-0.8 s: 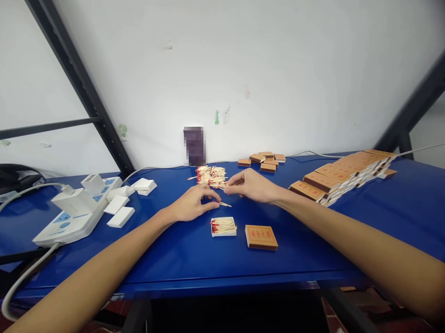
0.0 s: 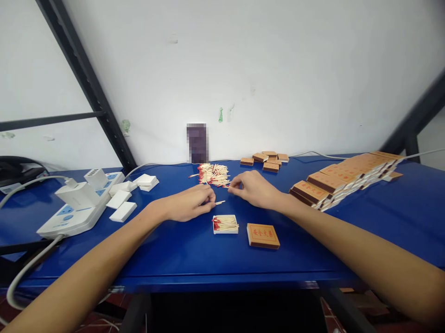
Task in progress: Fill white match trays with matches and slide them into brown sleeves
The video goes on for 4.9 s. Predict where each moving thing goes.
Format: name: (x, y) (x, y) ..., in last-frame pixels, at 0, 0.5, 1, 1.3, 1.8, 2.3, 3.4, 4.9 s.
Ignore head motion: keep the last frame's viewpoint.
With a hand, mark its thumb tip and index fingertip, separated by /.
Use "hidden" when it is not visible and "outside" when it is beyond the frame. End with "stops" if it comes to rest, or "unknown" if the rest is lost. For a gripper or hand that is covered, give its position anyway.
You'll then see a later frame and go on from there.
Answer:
white match tray with matches: (225, 224) (225, 224) (225, 223) (226, 221) (225, 223) (224, 223) (227, 220) (215, 210)
brown matchbox sleeve: (263, 235) (263, 235) (263, 235) (263, 235) (263, 235) (263, 235) (263, 235) (243, 211)
left hand: (216, 205)/(212, 209) (217, 224)/(217, 222) (221, 235)/(213, 217) (223, 232)/(213, 216) (218, 220)/(212, 220) (217, 217)/(215, 216) (225, 236)/(212, 217) (218, 220)/(228, 205)
right hand: (228, 189)/(230, 195) (224, 190)/(221, 187) (223, 220)/(226, 216) (224, 219)/(227, 213) (231, 225)/(230, 216) (229, 217)/(224, 213) (225, 209)/(225, 212) (238, 219)/(237, 212)

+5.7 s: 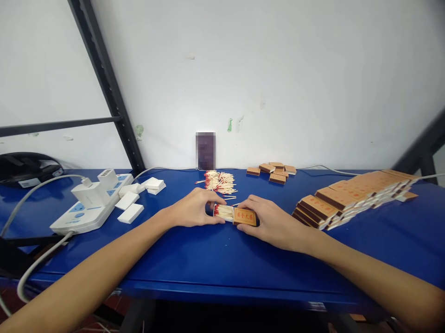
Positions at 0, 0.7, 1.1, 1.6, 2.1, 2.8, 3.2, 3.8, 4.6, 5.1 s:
white match tray with matches: (224, 213) (223, 210) (224, 210) (228, 206) (228, 209) (227, 211) (228, 211) (230, 213) (232, 209) (232, 209)
left hand: (226, 223)/(228, 207) (224, 219)/(226, 206) (226, 219)/(227, 206) (226, 212)/(239, 205) (225, 217)/(232, 206) (227, 221)/(230, 209) (227, 221)/(234, 208) (230, 222)/(235, 208) (231, 215)/(239, 205) (236, 224)/(245, 197)
right hand: (239, 225)/(238, 214) (240, 222)/(238, 210) (239, 223)/(239, 210) (239, 214)/(242, 207) (239, 218)/(240, 207) (240, 222)/(241, 209) (242, 223)/(242, 210) (244, 224)/(240, 209) (243, 218)/(240, 205) (241, 219)/(238, 205)

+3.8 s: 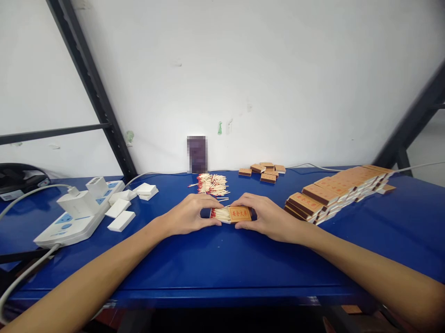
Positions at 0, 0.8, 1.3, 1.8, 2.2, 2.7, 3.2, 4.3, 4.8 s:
brown matchbox sleeve: (240, 214) (241, 210) (238, 211) (236, 219) (235, 223) (257, 212) (306, 197) hidden hidden
empty white match tray: hidden hidden hidden hidden hidden hidden hidden (153, 185) (175, 175)
brown matchbox sleeve: (268, 178) (268, 178) (268, 178) (268, 178) (268, 178) (268, 178) (268, 178) (266, 174) (262, 187)
left hand: (222, 224)/(226, 209) (222, 217)/(230, 207) (227, 226)/(234, 198) (230, 234)/(240, 208) (231, 239)/(239, 213) (221, 219)/(227, 209) (214, 208)/(207, 216) (158, 185)/(160, 178) (179, 172)/(182, 172)
right hand: (235, 225)/(231, 211) (233, 219)/(231, 207) (232, 221)/(229, 206) (231, 232)/(228, 215) (238, 234)/(224, 218) (261, 222)/(252, 203) (300, 204)/(301, 198) (273, 183)/(271, 179) (266, 189)/(263, 189)

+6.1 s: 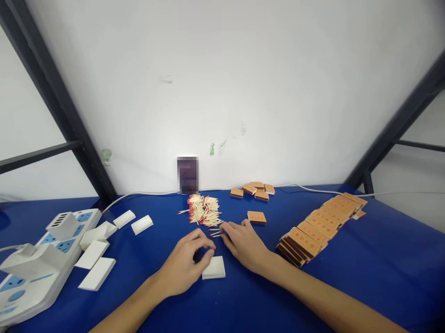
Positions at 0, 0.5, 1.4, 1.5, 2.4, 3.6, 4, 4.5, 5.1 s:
small bunch of red-tipped matches: (216, 232) (216, 236) (218, 243) stops
left hand: (211, 250)/(216, 252) (197, 237)/(200, 238) (204, 238)/(204, 238) (203, 239)/(205, 238) (203, 241)/(211, 238) (204, 236)/(210, 232) stops
right hand: (223, 234)/(222, 236) (220, 236)/(217, 233) (223, 223)/(221, 225) (223, 223)/(222, 226) (223, 225)/(221, 224) (223, 236)/(223, 240) (219, 229)/(219, 229) (220, 230)/(218, 231) (226, 235)/(226, 239)

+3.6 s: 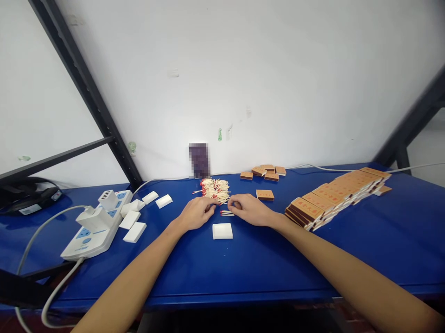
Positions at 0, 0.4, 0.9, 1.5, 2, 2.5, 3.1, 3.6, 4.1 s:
left hand: (215, 207)/(220, 205) (215, 208)/(223, 206) (215, 208)/(224, 205) (214, 206)/(222, 204) (213, 207)/(222, 207) (213, 208)/(222, 211) (215, 212)/(222, 210) (218, 215)/(223, 215) (217, 210)/(220, 210)
right hand: (231, 207)/(231, 211) (228, 202)/(229, 203) (229, 203)/(228, 205) (234, 206)/(234, 210) (232, 202)/(231, 205) (230, 206)/(230, 212) (232, 222)/(231, 212) (231, 218)/(231, 216) (230, 213)/(226, 211)

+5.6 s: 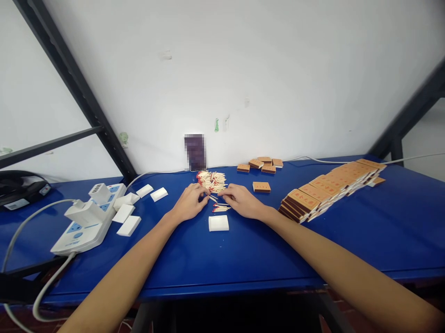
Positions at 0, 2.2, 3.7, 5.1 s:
left hand: (208, 198)/(210, 197) (266, 216)/(273, 222) (199, 188)/(204, 181) (205, 200)/(209, 201)
right hand: (224, 195)/(217, 197) (220, 198)/(223, 210) (221, 197)/(219, 200) (223, 195)/(220, 197)

